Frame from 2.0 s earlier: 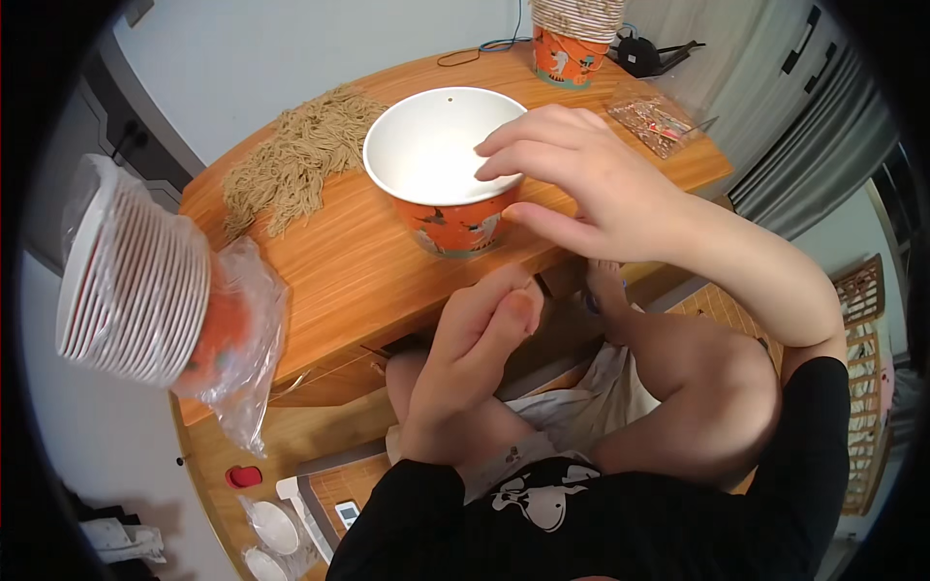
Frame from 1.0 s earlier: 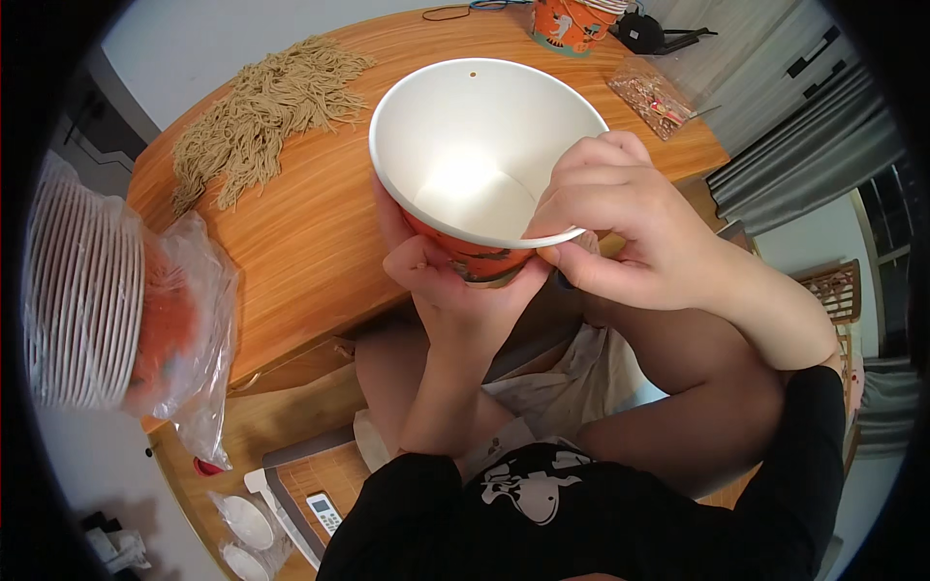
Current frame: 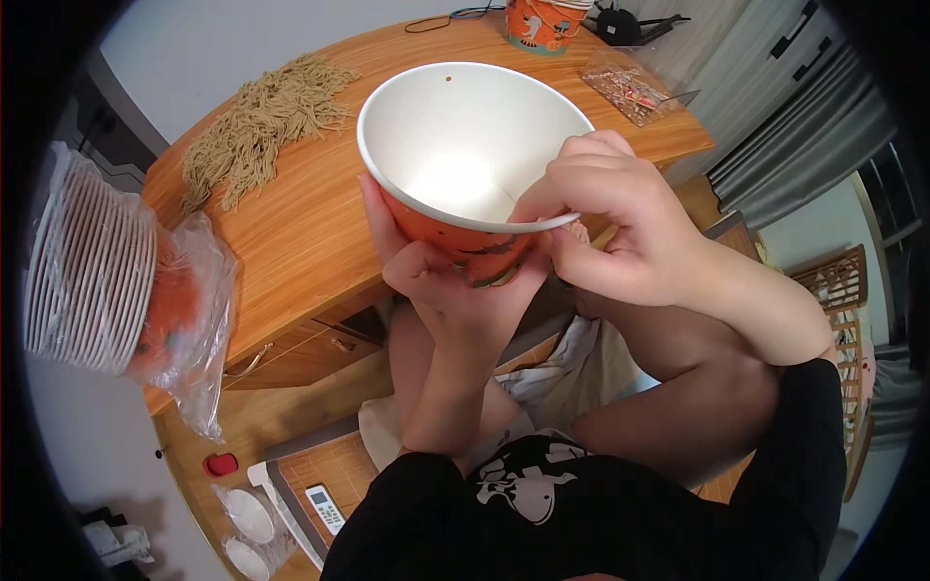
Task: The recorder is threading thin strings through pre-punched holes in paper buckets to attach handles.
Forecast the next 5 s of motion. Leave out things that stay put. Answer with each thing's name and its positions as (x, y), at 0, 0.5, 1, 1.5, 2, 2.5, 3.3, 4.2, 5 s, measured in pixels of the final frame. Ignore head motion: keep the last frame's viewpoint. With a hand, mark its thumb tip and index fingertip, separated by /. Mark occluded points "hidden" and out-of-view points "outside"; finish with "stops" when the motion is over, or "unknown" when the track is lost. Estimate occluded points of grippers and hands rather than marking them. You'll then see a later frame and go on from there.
orange paper bucket with white interior: (471, 174) (479, 168) (467, 205) (377, 229) (369, 169) (445, 137) stops
thin tan string: hidden hidden hidden hidden hidden hidden hidden (532, 244) (483, 199)
left hand: (555, 228)/(442, 228) (546, 216)/(443, 220) (543, 250)/(417, 234) (450, 237)/(318, 222) (431, 215)/(311, 189) (410, 246)/(351, 241) (527, 237)/(554, 266) (524, 245)/(519, 236) (484, 208)/(472, 223)
right hand: (560, 244)/(531, 226) (558, 229)/(549, 211) (531, 264)/(522, 228) (422, 243)/(428, 233) (409, 213)/(416, 212) (646, 80)/(644, 77) (639, 83)/(638, 71) (527, 234)/(546, 222) (527, 154)/(530, 145)

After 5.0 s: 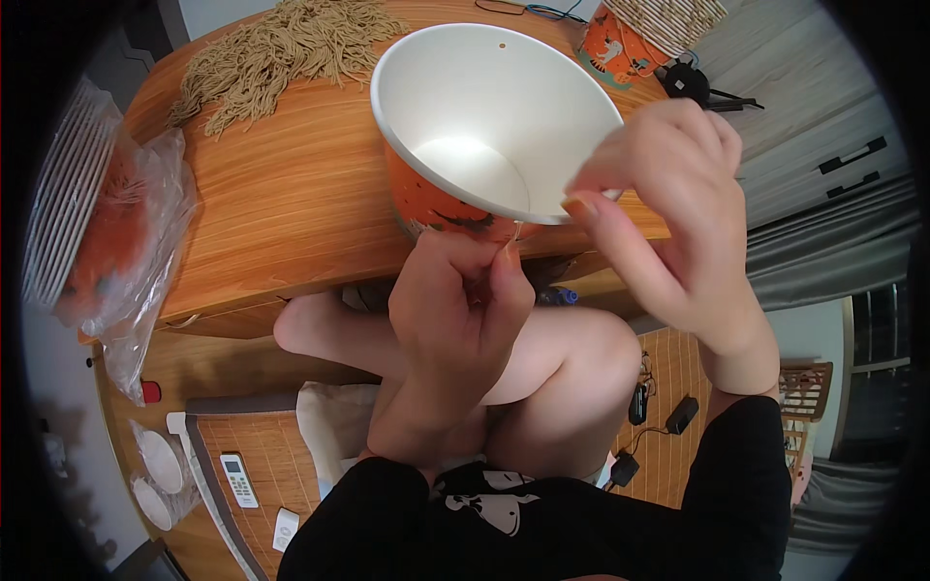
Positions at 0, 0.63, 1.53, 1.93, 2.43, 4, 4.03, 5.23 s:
orange paper bucket with white interior: (488, 139) (470, 131) (500, 134) (480, 119) (483, 133) (536, 136) (538, 137) (563, 154)
thin tan string: (514, 235) (506, 221) (523, 225) (510, 208) (595, 178) (577, 260) (574, 261) (563, 246)
left hand: (512, 247)/(490, 260) (505, 237)/(491, 241) (511, 247)/(521, 232) (518, 250)/(535, 239) (508, 257)/(520, 241) (547, 245)/(549, 220) (548, 246)/(549, 219) (557, 268)/(554, 244)
right hand: (596, 206)/(603, 197) (530, 201)/(515, 191) (590, 271)/(622, 244) (549, 177)/(500, 170) (572, 197)/(554, 177) (597, 295)/(636, 286) (587, 301)/(626, 291) (572, 281)/(588, 265)

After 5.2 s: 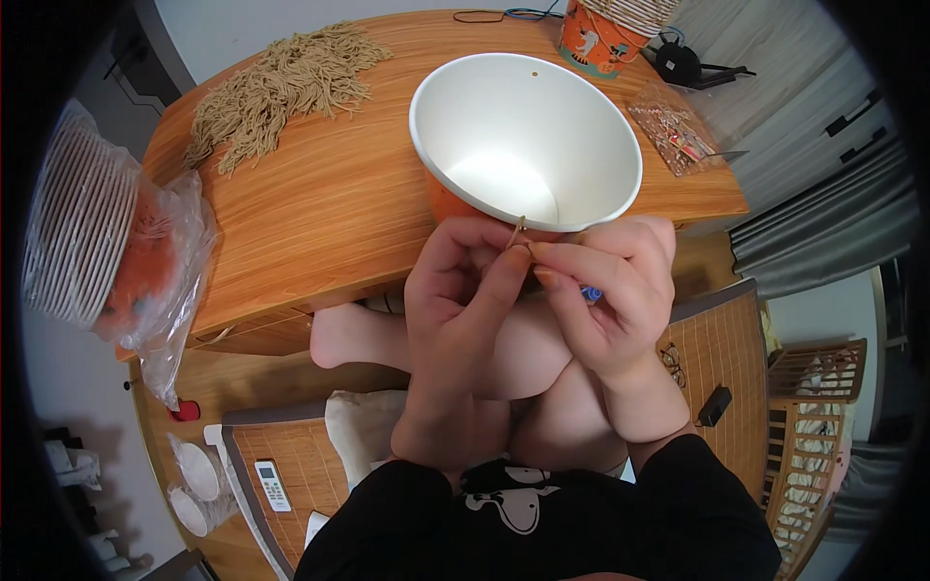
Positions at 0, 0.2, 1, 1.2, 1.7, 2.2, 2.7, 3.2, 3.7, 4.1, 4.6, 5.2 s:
orange paper bucket with white interior: (520, 151) (519, 154) (502, 161) (500, 161) (500, 164) (503, 165) stops
thin tan string: (520, 237) (516, 236) (487, 243) (480, 254) (472, 244) (480, 250) (488, 255) (497, 258) (505, 256) (514, 251) (508, 251) (518, 244)
left hand: (515, 258)/(510, 236) (512, 253)/(500, 233) (488, 255)/(469, 246) (487, 257)/(469, 248) (478, 264)/(468, 257) (470, 254)/(457, 241) (474, 262)/(469, 251) (485, 269)/(481, 256) (497, 263)/(483, 252) (497, 258)/(489, 249) (489, 262)/(485, 247) (487, 258)/(496, 245)
right hand: (540, 270)/(543, 252) (540, 265)/(541, 246) (549, 254)/(537, 248) (532, 254)/(514, 249) (496, 269)/(486, 257) (491, 246)/(561, 294) (506, 246)/(579, 296) (518, 248)/(575, 311) (532, 245)/(579, 240) (533, 244)/(545, 235) (532, 252)/(553, 239) (525, 260)/(517, 246)

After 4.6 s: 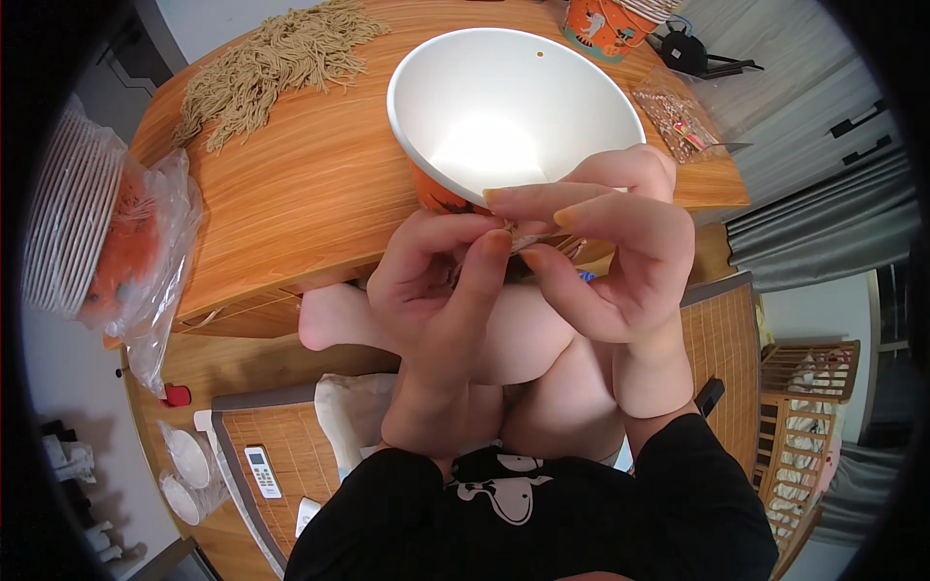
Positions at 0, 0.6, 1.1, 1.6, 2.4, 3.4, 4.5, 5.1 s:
thin tan string: (511, 229) (523, 222) (533, 217) (522, 222) (521, 227) (541, 237) (539, 241) (541, 282)
left hand: (491, 240)/(487, 225) (489, 236)/(499, 222) (508, 235)/(503, 216) (502, 233)/(497, 217) (504, 237)/(504, 219) (531, 223)/(531, 197) (541, 234)/(543, 211) (562, 226)/(474, 171)
right hand: (537, 231)/(563, 217) (529, 239)/(522, 224) (539, 218)/(564, 194) (527, 236)/(548, 224) (535, 246)/(538, 219) (529, 259)/(627, 299) (547, 291)/(559, 278) (551, 369)/(566, 361)

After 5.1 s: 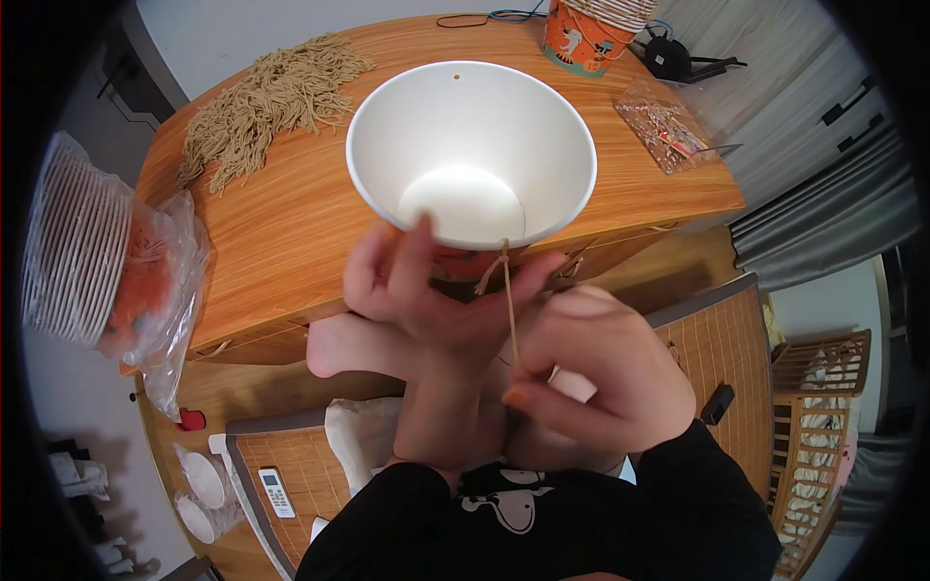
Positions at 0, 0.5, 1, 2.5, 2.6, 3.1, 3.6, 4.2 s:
orange paper bucket with white interior: (469, 167) (510, 201) (525, 255) (501, 183) stops
thin tan string: (511, 312) (672, 340) (583, 211) (615, 177) (618, 178) (626, 191) (623, 191) (616, 179)
left hand: (538, 255)/(436, 218) (390, 275)/(383, 176) (367, 285)/(324, 197) (490, 336)/(500, 346) (533, 326)/(517, 336) (555, 336)/(568, 315) (561, 333)/(563, 326) (536, 309)/(527, 310)
right hand: (525, 393)/(537, 386) (783, 372)/(734, 364) (726, 269)/(685, 288) (652, 229)/(662, 212) (641, 261)/(650, 225) (575, 322)/(565, 308) (567, 321)/(591, 318) (614, 286)/(646, 238)

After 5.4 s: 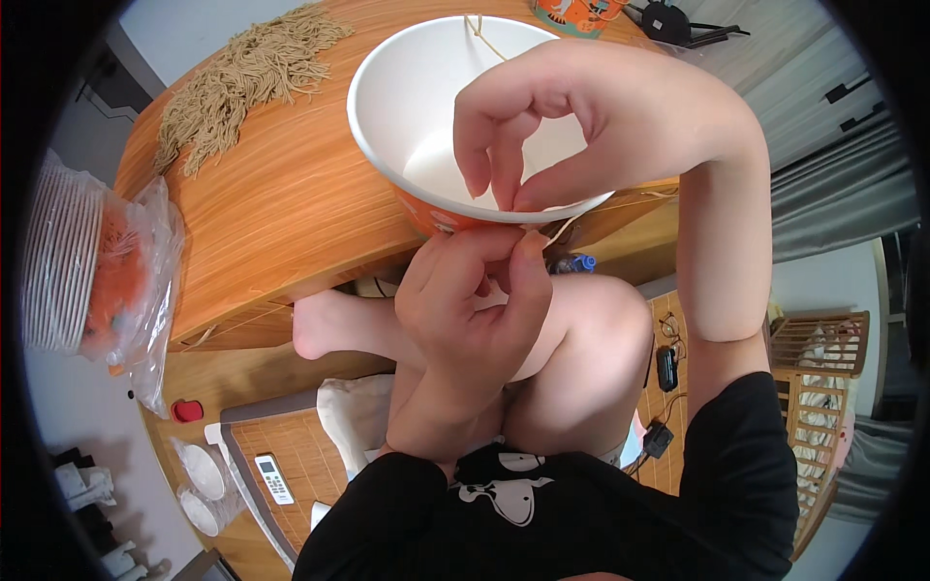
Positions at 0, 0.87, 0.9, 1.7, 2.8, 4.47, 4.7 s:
orange paper bucket with white interior: (468, 131) (496, 127) (498, 126) (505, 129) (503, 118) stops
thin tan string: (558, 232) (626, 132) (629, 132) (638, 144) (605, 156) (614, 161) (616, 161)
left hand: (532, 244)/(520, 250) (496, 233)/(528, 230) (499, 233)/(529, 230) (507, 232)/(525, 226) (510, 226)/(542, 222) (520, 253)/(522, 219) (519, 250)/(525, 227)
right hand: (539, 200)/(489, 184) (547, 286)/(542, 271) (547, 287)/(542, 271) (575, 262)/(614, 239) (556, 260)/(562, 240) (536, 271)/(543, 264) (541, 274)/(540, 263)

